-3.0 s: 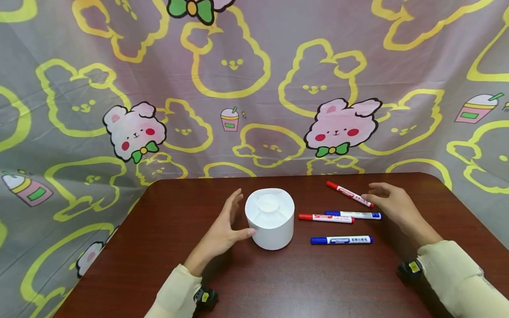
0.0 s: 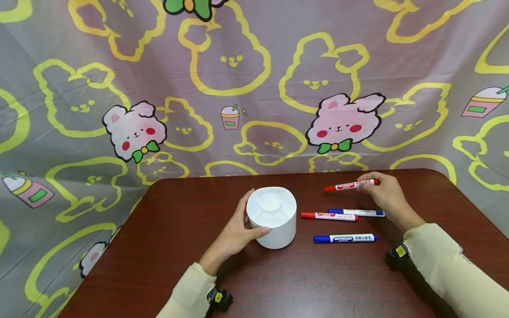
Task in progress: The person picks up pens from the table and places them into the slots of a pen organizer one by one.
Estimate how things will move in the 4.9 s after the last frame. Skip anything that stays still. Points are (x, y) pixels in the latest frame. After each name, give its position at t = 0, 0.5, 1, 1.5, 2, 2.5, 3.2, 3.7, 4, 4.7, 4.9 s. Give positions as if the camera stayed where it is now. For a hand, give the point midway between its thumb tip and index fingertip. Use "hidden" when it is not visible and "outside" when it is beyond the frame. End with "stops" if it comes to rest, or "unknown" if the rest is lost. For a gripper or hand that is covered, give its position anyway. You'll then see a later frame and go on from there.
red-capped marker: (351, 185) (341, 181) (329, 176) (319, 179) (308, 184) (300, 190) (289, 198) (287, 202) (286, 204) (282, 194) (282, 194)
right hand: (359, 183) (351, 177) (343, 168) (330, 167) (317, 172) (304, 174) (292, 181) (288, 187) (288, 192) (295, 191) (307, 189)

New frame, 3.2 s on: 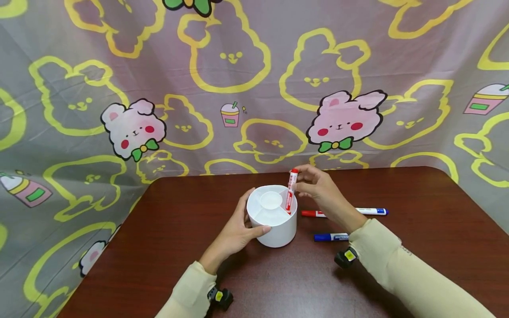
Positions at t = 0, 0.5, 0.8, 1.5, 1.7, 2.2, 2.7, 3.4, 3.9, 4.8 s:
blue-capped marker: (364, 211) (364, 211) (364, 211) (364, 211) (364, 211) (364, 211) (364, 211) (364, 211) (364, 211) (355, 204)
right hand: (292, 179) (289, 185) (288, 190) (295, 189) (307, 187) (333, 187) (353, 190) (374, 198) (379, 203) (371, 214)

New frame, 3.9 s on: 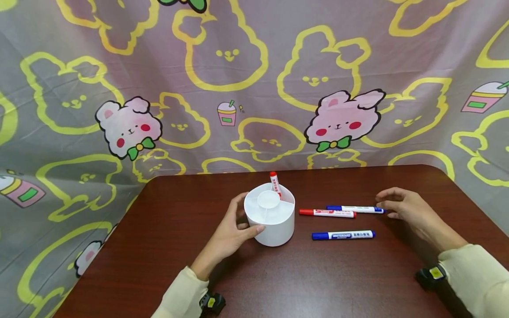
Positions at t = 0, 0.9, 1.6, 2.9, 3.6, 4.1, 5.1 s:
blue-capped marker: (355, 208) (354, 209) (357, 204) (348, 181) (330, 179) (314, 178) (291, 190)
right hand: (376, 202) (368, 213) (368, 203) (365, 176) (346, 170) (328, 167) (294, 177)

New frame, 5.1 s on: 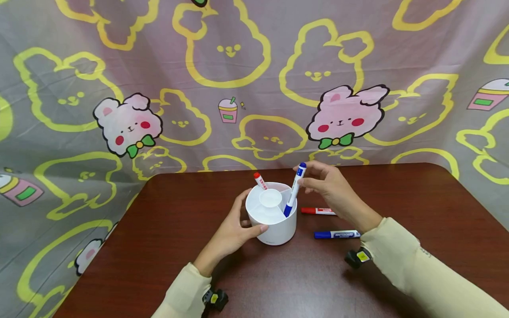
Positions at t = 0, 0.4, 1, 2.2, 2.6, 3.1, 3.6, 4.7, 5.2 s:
blue-capped marker: (295, 189) (291, 197) (287, 196) (280, 186) stops
right hand: (296, 175) (291, 184) (289, 188) (309, 187) (325, 189) (343, 196) (347, 199) (341, 208) (340, 213)

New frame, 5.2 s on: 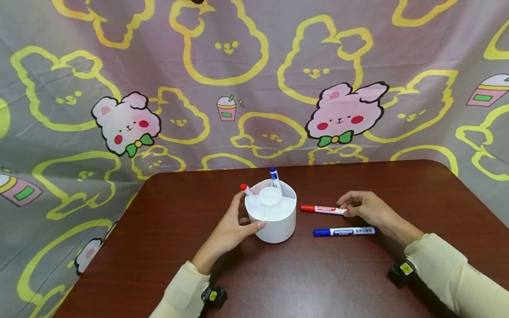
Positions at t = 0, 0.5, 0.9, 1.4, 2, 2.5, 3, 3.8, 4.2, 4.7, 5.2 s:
red-capped marker: (328, 210) (329, 207) (332, 204) (334, 201) (335, 191) (328, 180) (311, 181) (297, 188) (295, 190) (292, 194) (289, 196)
right hand: (340, 211) (340, 209) (344, 205) (345, 199) (349, 182) (345, 166) (325, 162) (306, 167) (301, 169) (295, 175) (291, 181)

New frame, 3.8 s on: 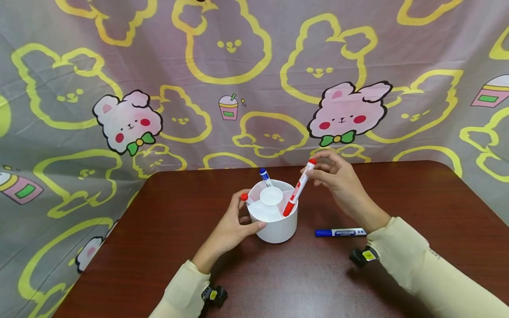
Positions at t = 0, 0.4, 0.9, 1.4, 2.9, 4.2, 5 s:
red-capped marker: (300, 187) (297, 189) (294, 193) (291, 195) (287, 194) (282, 186) (282, 186)
right hand: (308, 166) (303, 168) (298, 175) (293, 180) (290, 183) (345, 199) (359, 220)

